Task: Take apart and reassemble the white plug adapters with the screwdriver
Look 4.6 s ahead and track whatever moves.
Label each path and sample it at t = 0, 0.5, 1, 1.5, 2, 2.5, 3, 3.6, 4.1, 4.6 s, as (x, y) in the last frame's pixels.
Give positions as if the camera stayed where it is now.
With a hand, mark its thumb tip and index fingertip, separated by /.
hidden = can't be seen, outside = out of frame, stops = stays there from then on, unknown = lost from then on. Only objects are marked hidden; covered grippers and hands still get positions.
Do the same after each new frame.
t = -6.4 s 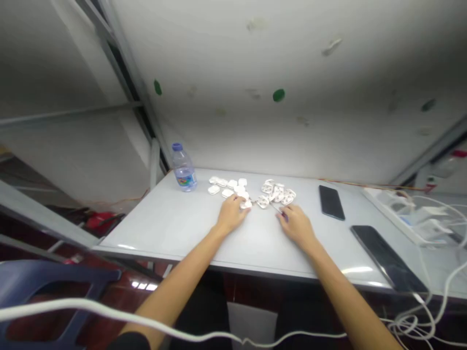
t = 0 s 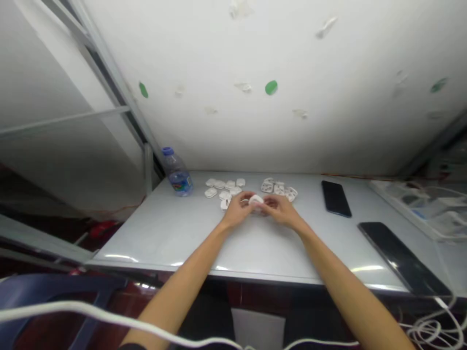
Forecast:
white plug base with pins: (224, 204) (224, 204) (224, 204) (224, 204) (224, 204) (224, 204) (224, 204) (211, 200) stops
white plug base with pins: (257, 202) (247, 211) (237, 209) (227, 208) stops
white plug base with pins: hidden hidden (272, 202) (271, 202) (266, 198) (263, 201) (263, 202) (250, 207) (254, 209) (254, 209)
white plug base with pins: hidden hidden hidden hidden hidden hidden hidden (284, 199) (278, 199) (269, 202)
left hand: (259, 203)/(257, 196) (245, 218)/(248, 211) (234, 205)/(234, 201) (238, 192)/(239, 191) (259, 191)/(261, 196) (262, 196)/(258, 194) (262, 203)/(258, 198) (239, 206)/(240, 198) (234, 199)/(237, 200) (237, 202)/(244, 201)
right hand: (257, 204)/(258, 205) (261, 206)/(262, 203) (276, 202)/(272, 198) (270, 207)/(268, 202) (264, 206)/(262, 193) (260, 208)/(260, 196) (260, 204)/(260, 202) (256, 215)/(251, 213) (283, 197)/(283, 197) (270, 200)/(274, 198)

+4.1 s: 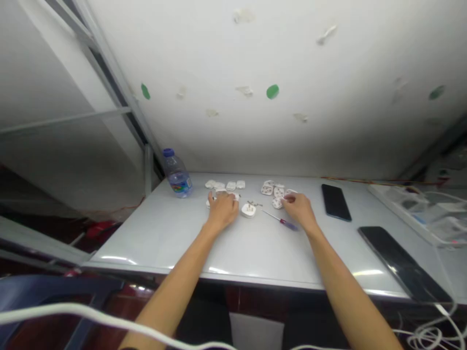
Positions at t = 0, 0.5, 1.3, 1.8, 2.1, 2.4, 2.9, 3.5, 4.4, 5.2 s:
white plug base with pins: (249, 209) (249, 209) (249, 209) (249, 209) (249, 209) (249, 209) (249, 209) (249, 209) (254, 215) (260, 217)
white plug base with pins: (278, 202) (269, 204) (265, 201) (267, 203) (266, 203) (267, 202) (262, 201) (263, 202) (245, 206) (249, 205)
white plug cover: hidden (243, 205) (244, 201) (263, 201) (263, 202) (264, 200) (260, 198) (260, 200) hidden hidden
left hand: (234, 201)/(237, 203) (237, 204)/(244, 203) (243, 199)/(244, 204) (258, 195)/(260, 198) (257, 195)/(260, 196) (263, 196)/(263, 198) (255, 191)/(255, 196) (261, 195)/(260, 195) (243, 212)/(246, 209) (240, 200)/(242, 197)
right hand: (283, 200)/(283, 200) (270, 202)/(274, 201) (268, 202)/(270, 201) (264, 203)/(265, 200) (262, 205)/(264, 203) (263, 202)/(264, 202) (263, 204)/(265, 201) (262, 204)/(263, 200) (258, 217)/(256, 213) (270, 195)/(268, 189)

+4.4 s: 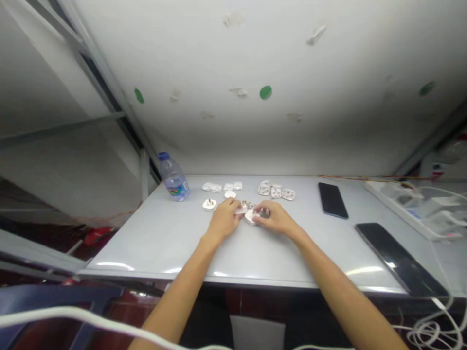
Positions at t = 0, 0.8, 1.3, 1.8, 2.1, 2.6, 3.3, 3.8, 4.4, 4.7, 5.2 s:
white plug base with pins: (251, 217) (258, 218) (258, 218) (255, 217) (253, 222) (256, 202) (256, 206) (257, 206) (255, 213) (252, 223) (248, 222)
white plug cover: hidden hidden hidden hidden hidden (259, 201) (259, 205) (260, 204) (254, 211) hidden hidden
left hand: (240, 214)/(243, 211) (237, 202)/(239, 199) (246, 212)/(252, 203) (260, 225)/(252, 215) (261, 228)/(253, 222) (263, 210)/(264, 197) (262, 216)/(262, 199) (260, 215)/(261, 199) (251, 217)/(252, 211) (235, 197)/(240, 191) (237, 207)/(238, 199)
right hand: (255, 218)/(253, 214) (267, 195)/(264, 190) (261, 210)/(262, 208) (259, 220)/(260, 218) (258, 222)/(259, 219) (262, 205)/(258, 200) (260, 209)/(255, 203) (257, 211)/(254, 206) (255, 219)/(253, 213) (253, 231)/(253, 226) (266, 195)/(264, 197)

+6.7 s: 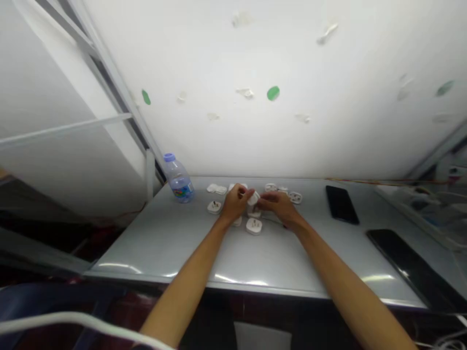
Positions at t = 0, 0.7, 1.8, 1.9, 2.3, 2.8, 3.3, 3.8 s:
white plug base with pins: hidden hidden hidden hidden (284, 195) (273, 194) (271, 192) (264, 194)
left hand: (253, 190)/(247, 193) (250, 187)/(247, 190) (239, 197)/(241, 193) (240, 198)/(242, 193) (243, 202)/(247, 196) (249, 207)/(251, 197) (248, 193)/(249, 196) (252, 198)/(250, 183)
right hand: (256, 201)/(257, 200) (256, 203)/(256, 200) (271, 204)/(263, 202) (269, 204)/(262, 203) (286, 197)/(287, 193) (274, 196)/(271, 190) (270, 197)/(271, 187) (264, 195)/(271, 193)

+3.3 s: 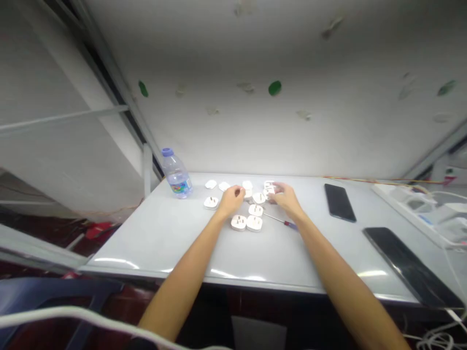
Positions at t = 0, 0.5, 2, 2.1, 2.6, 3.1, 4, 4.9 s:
white plug base with pins: (270, 190) (263, 191) (258, 192) (258, 193) (249, 200) hidden hidden hidden
white plug cover: (247, 193) (249, 188) (256, 188) (256, 189) hidden hidden hidden hidden
left hand: (246, 190)/(248, 193) (251, 195)/(249, 180) (257, 190)/(255, 188) (257, 191)/(255, 188) (254, 199)/(259, 199) (243, 193)/(244, 201) (250, 190)/(251, 195) (244, 197)/(245, 193)
right hand: (268, 194)/(270, 184) (263, 192)/(269, 190) (255, 195)/(256, 193) (256, 194)/(256, 193) (275, 197)/(273, 195) (264, 201)/(258, 203) (269, 190)/(263, 186) (265, 191)/(267, 189)

